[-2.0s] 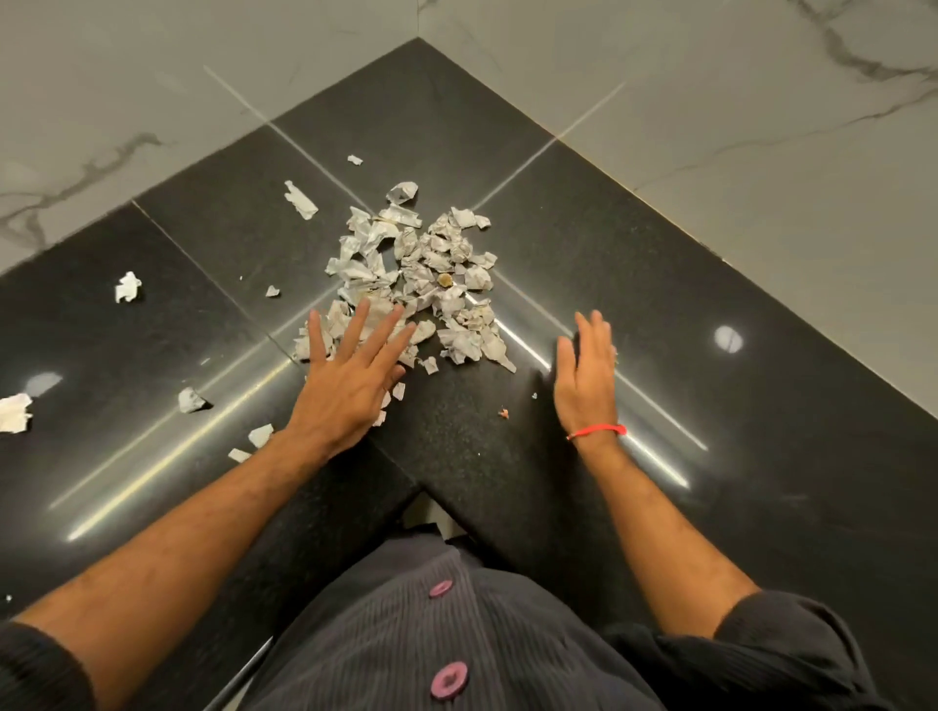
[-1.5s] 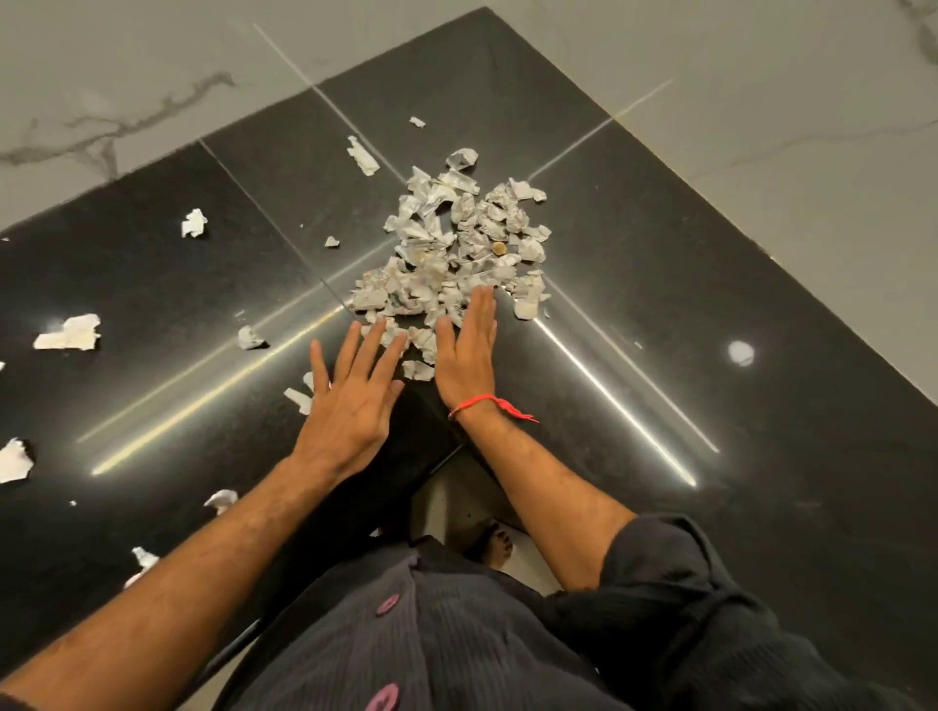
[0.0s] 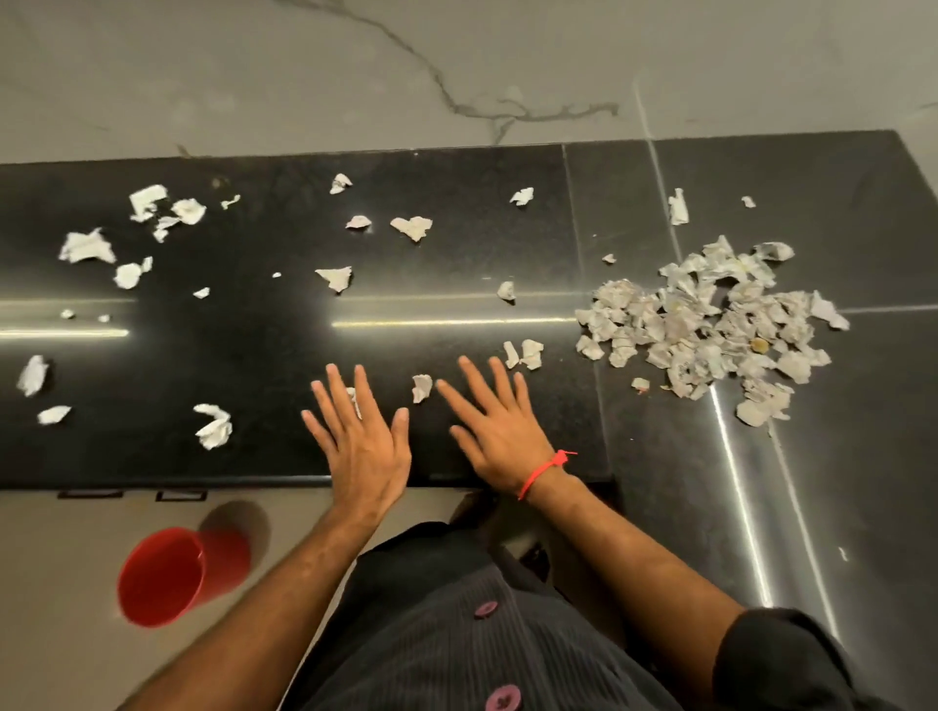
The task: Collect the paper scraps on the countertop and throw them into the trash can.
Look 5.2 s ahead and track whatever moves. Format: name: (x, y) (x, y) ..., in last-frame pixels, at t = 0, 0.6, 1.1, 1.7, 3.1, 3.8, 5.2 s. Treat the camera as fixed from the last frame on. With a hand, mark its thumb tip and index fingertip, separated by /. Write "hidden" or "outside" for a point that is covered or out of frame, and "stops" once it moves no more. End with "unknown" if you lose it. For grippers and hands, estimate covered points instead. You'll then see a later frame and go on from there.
left hand: (402, 415)/(359, 377) (491, 405)/(458, 352) (333, 431)/(307, 388) (284, 407)/(255, 356) (11, 429)/outside (71, 346)/(59, 311) outside
right hand: (457, 428)/(447, 379) (538, 394)/(551, 350) (435, 418)/(443, 368) (279, 412)/(292, 366) (141, 399)/(142, 382) (106, 370)/(130, 332) (111, 356)/(156, 316)

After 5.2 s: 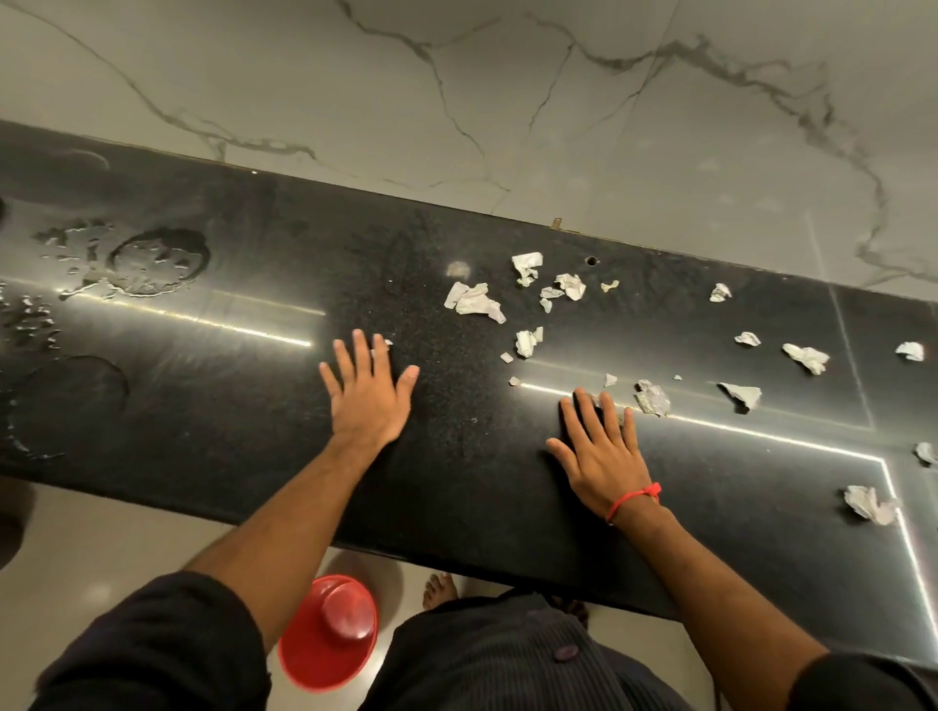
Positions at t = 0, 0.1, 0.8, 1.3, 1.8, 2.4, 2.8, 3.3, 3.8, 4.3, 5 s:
left hand: (410, 367)/(374, 338) (475, 381)/(448, 343) (507, 396)/(492, 357) (613, 412)/(621, 375) (585, 439)/(586, 406) (554, 373)/(538, 339) (559, 313)/(524, 273) (658, 377)/(680, 341) (574, 297)/(560, 265) (729, 390)/(727, 348) (802, 346)/(767, 310)
right hand: (554, 439)/(568, 397) (580, 439)/(595, 400) (673, 459)/(699, 421) (632, 491)/(629, 471) (670, 469)/(678, 427) (715, 455)/(712, 420) (722, 445)/(724, 408) (670, 416)/(686, 381) (777, 455)/(793, 424) (749, 474)/(769, 437) (860, 486)/(880, 450)

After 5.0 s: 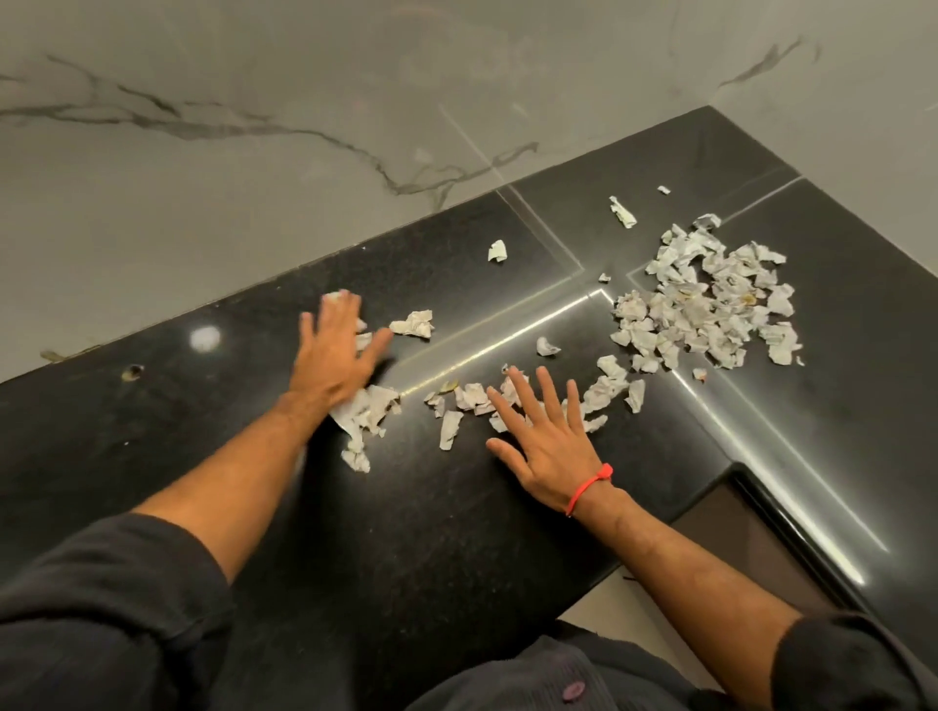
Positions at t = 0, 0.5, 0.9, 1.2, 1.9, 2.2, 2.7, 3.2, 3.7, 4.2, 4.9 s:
pile of white paper scraps: (706, 298) (706, 298) (724, 297) (717, 307) (709, 313) (712, 294) (721, 290) (672, 306) (647, 319) (633, 333) (662, 339)
left hand: (386, 328)/(353, 299) (396, 376)/(378, 359) (549, 388)/(522, 346) (478, 413)/(471, 377) (552, 432)/(553, 396) (567, 393)/(557, 359) (679, 332)/(636, 300) (570, 277)/(518, 262) (586, 251)/(532, 237) (651, 203)/(617, 187) (673, 260)/(661, 243)
right hand: (495, 439)/(496, 387) (516, 444)/(503, 402) (579, 407)/(568, 365) (524, 481)/(506, 435) (630, 440)/(618, 397) (730, 379)/(725, 334) (704, 361)/(717, 311) (713, 325)/(731, 287) (754, 250)/(769, 236) (696, 190)/(700, 175) (680, 256)/(655, 247)

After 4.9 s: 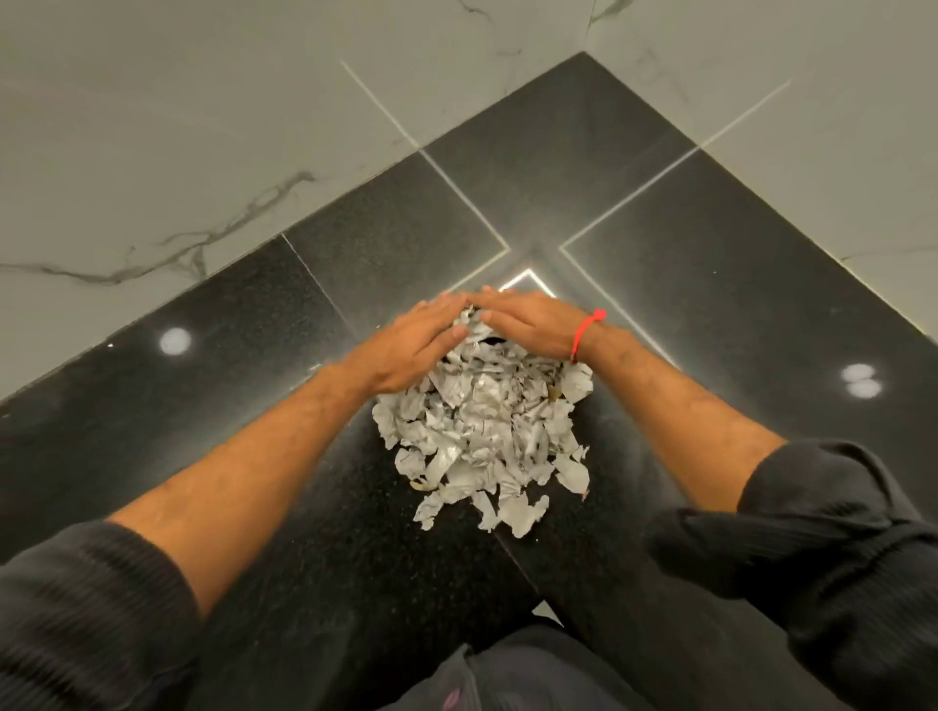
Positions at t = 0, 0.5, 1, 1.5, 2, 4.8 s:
pile of white paper scraps: (484, 418) (487, 441) (473, 391) (480, 388) (479, 340) outside
left hand: (464, 335)/(468, 298) (465, 506)/(440, 387) (463, 482)/(424, 402) (449, 482)/(394, 360) (486, 447)/(464, 368) unknown
right hand: (483, 320)/(464, 302) (537, 493)/(548, 379) (482, 483)/(485, 399) (533, 459)/(572, 340) (478, 430)/(479, 365) unknown

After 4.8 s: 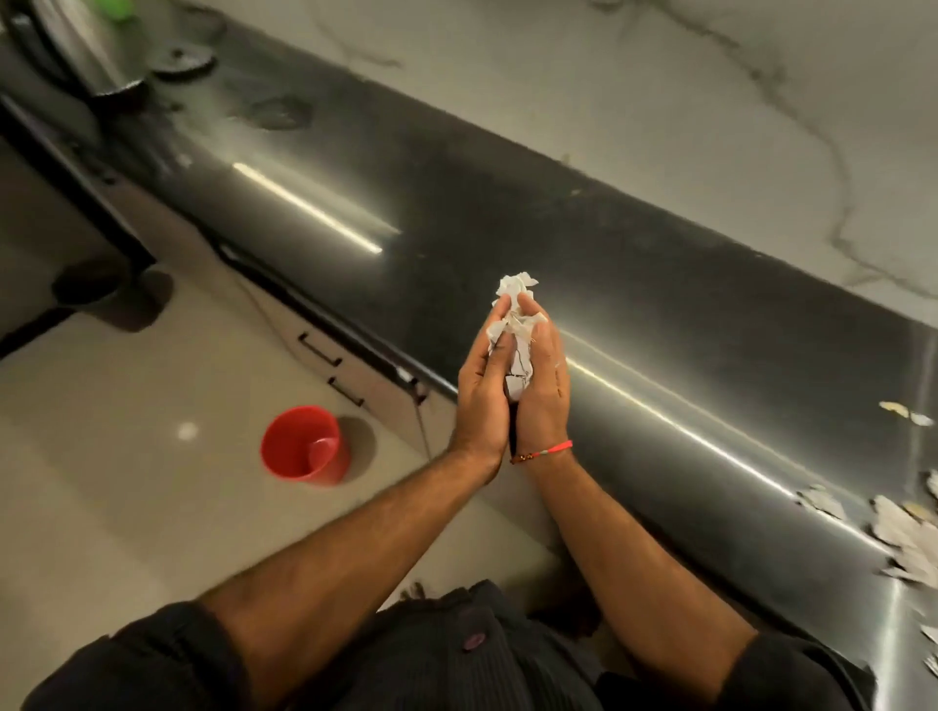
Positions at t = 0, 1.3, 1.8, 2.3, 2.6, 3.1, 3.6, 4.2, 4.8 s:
large handful of paper scraps: hidden (276, 426) (295, 441) (311, 453) (311, 453) (311, 453) (311, 453) hidden hidden

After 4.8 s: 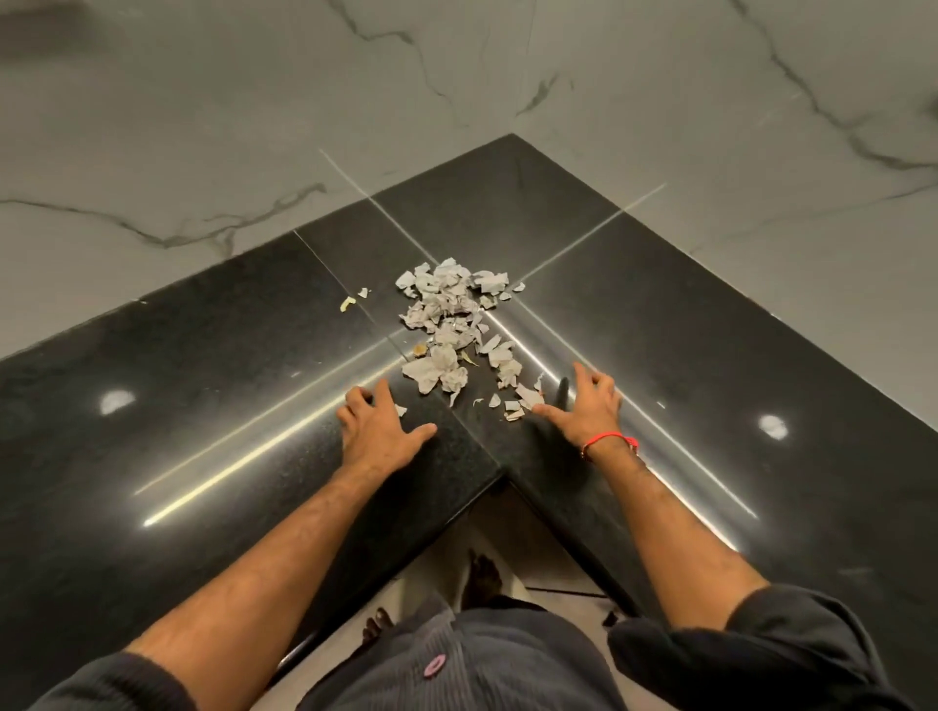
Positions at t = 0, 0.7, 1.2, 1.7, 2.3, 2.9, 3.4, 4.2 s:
small handful of paper scraps: (462, 374) (468, 363) (472, 370) (466, 368) (463, 376) (420, 349) (255, 472) outside
left hand: (440, 425)/(392, 382) (473, 399)/(418, 320) (475, 422)/(453, 335) (464, 416)/(438, 338) (460, 398)/(455, 355) (431, 368)/(421, 346) (274, 498)/(253, 478) outside
right hand: (530, 407)/(567, 371) (472, 381)/(492, 319) (481, 397)/(466, 343) (480, 399)/(476, 332) (471, 393)/(459, 359) (427, 363)/(417, 345) (278, 487)/(255, 470) outside

